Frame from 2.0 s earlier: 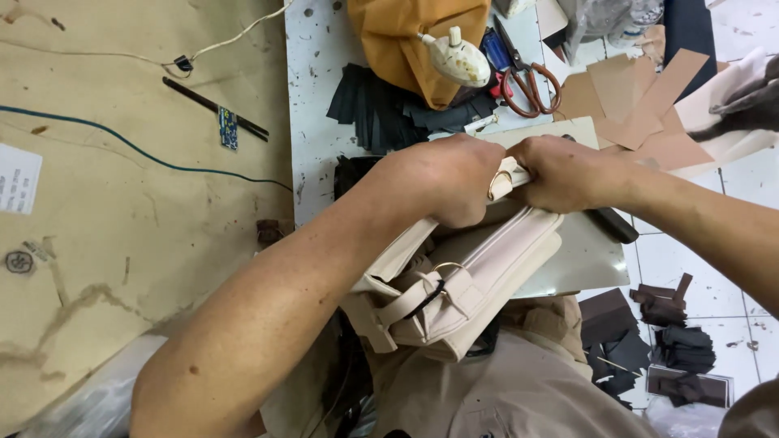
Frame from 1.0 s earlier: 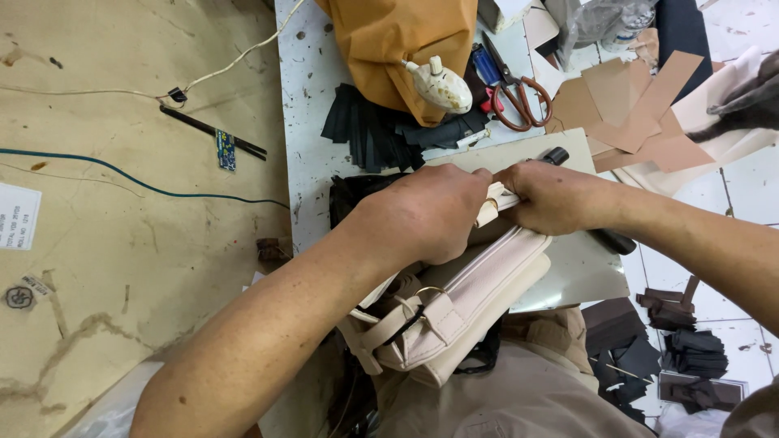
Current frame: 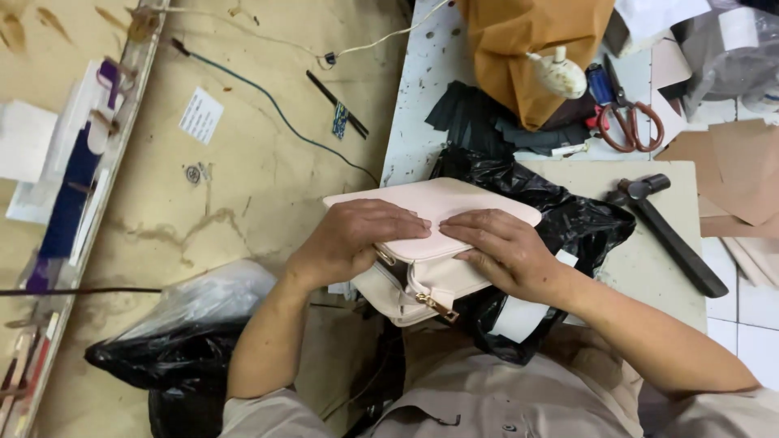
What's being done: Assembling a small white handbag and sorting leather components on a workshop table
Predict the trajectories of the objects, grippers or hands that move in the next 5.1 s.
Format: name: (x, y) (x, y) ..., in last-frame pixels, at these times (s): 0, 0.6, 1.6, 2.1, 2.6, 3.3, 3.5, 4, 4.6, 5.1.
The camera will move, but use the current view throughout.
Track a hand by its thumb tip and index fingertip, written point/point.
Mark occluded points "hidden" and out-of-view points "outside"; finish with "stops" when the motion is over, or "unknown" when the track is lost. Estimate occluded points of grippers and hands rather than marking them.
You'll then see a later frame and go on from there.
small white leather handbag: (428, 243) (414, 242) (425, 223) (429, 223) (396, 255) (418, 245) (423, 247) (447, 249) (455, 269) (454, 271)
left hand: (372, 238)/(428, 236) (379, 297)/(379, 241) (400, 255)/(397, 249) (404, 274)/(365, 234) (420, 342)/(422, 265) (482, 342)/(504, 241) (481, 325)/(507, 248) (466, 209)/(528, 186) (486, 219)/(510, 223) (492, 221)/(513, 212)
right hand: (457, 254)/(442, 229) (435, 255)/(423, 242) (444, 249)/(432, 235) (461, 238)/(450, 223) (468, 229)/(462, 218) (519, 241)/(518, 200) (506, 250)/(503, 232) (543, 238)/(532, 231) (539, 290)/(534, 257) (544, 287)/(540, 258)

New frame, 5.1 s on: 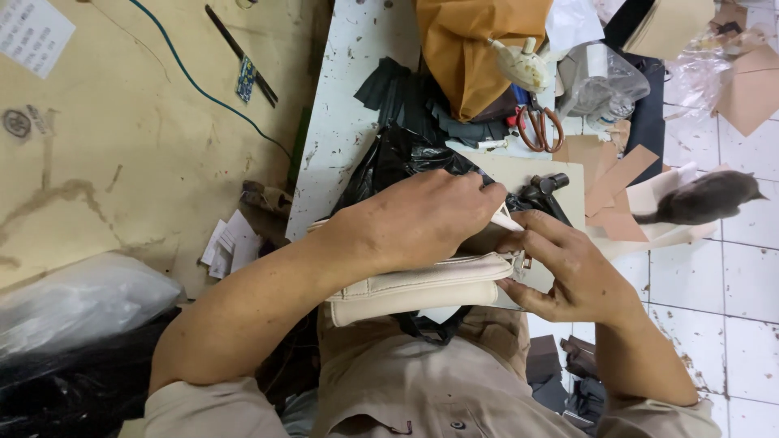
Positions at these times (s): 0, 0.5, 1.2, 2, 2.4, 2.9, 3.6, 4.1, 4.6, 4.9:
small white leather handbag: (416, 265) (422, 266) (425, 268) (417, 236) (426, 239) (413, 236) (411, 232) (421, 233) (407, 232) (406, 232)
left hand: (464, 213)/(484, 205) (464, 217)/(481, 207) (461, 237)/(493, 201) (484, 261)/(480, 239) (479, 253)/(475, 247) (479, 251)/(475, 251) (473, 246)/(475, 242) (468, 242)/(467, 240) stops
right hand: (503, 280)/(501, 251) (502, 285)/(500, 255) (510, 279)/(495, 248) (485, 250)/(503, 229) (488, 248)/(522, 233) (483, 250)/(505, 243) (481, 248)/(491, 246) (492, 243)/(497, 239) (492, 239)/(504, 256) (498, 236)/(505, 258)

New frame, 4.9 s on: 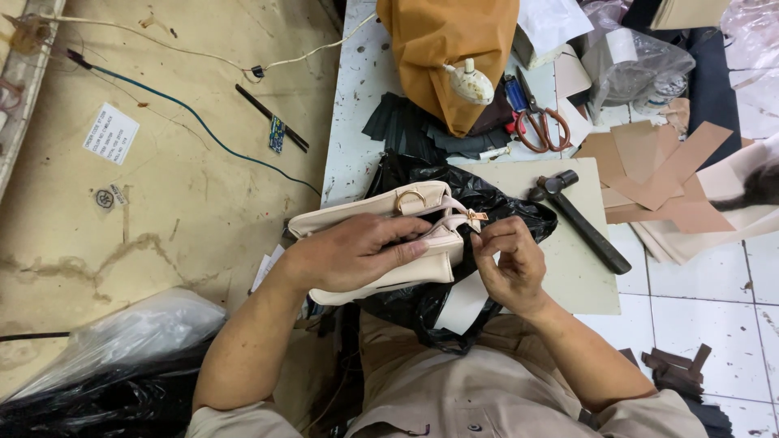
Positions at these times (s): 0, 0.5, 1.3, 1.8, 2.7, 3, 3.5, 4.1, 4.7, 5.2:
left hand: (421, 243)/(431, 241) (423, 245)/(429, 242) (422, 241)/(436, 242) (422, 240)/(435, 243) (425, 257)/(423, 236) (419, 256)/(424, 239) (417, 255)/(421, 238) (423, 257)/(425, 232) (418, 234)/(419, 235) (413, 236)/(414, 237)
right hand: (476, 236)/(484, 256) (472, 239)/(479, 249) (467, 251)/(467, 246) (466, 249)/(479, 260) (464, 251)/(468, 250) (459, 254)/(461, 251) (457, 259)/(468, 267) (461, 260)/(465, 261) (470, 251)/(463, 248) (460, 245)/(467, 232)

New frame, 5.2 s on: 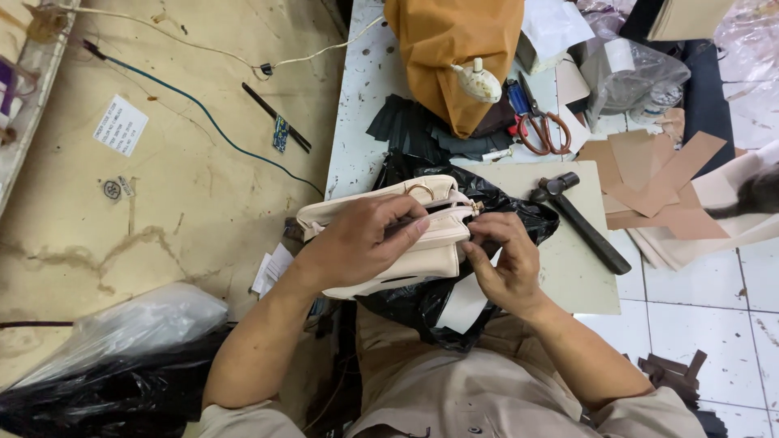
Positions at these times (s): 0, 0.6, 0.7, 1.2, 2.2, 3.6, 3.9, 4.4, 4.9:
left hand: (422, 226)/(423, 228) (424, 222)/(448, 213) (424, 222)/(448, 212) (424, 224)/(452, 210) (425, 227)/(449, 203) (429, 232)/(452, 206) stops
right hand: (466, 238)/(473, 226) (464, 239)/(471, 224) (463, 240)/(469, 224) (463, 239)/(467, 223) (461, 240)/(465, 217) stops

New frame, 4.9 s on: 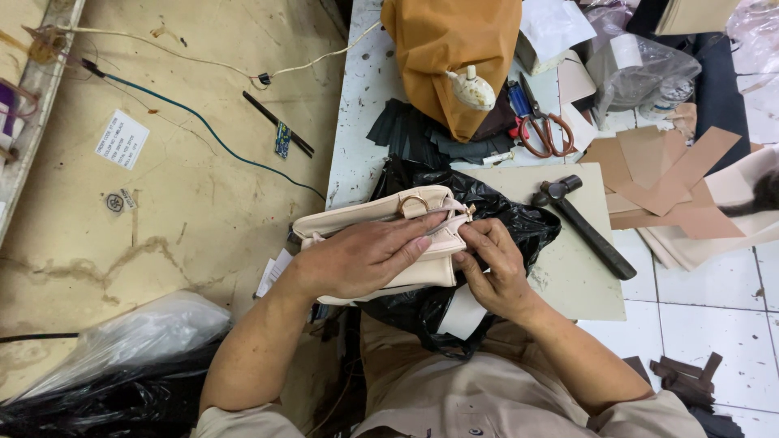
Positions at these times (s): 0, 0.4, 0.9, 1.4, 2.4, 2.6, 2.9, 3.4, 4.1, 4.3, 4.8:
left hand: (423, 243)/(448, 218) (422, 242)/(449, 217) (421, 240)/(447, 217) (420, 240)/(447, 218) (427, 240)/(444, 232) (424, 226)/(447, 201) (448, 203)/(456, 194) (447, 187)/(446, 191) (436, 192)/(455, 195) (456, 219)/(453, 202) (441, 201)/(446, 185)
right hand: (456, 249)/(456, 226) (457, 249)/(455, 227) (456, 250)/(456, 227) (457, 250)/(457, 219) (482, 231)/(458, 210) (469, 224)/(459, 208) (466, 223)/(463, 203) (464, 218)/(461, 205) (448, 216)/(452, 212) (451, 220)/(457, 212) (451, 215)/(447, 213)

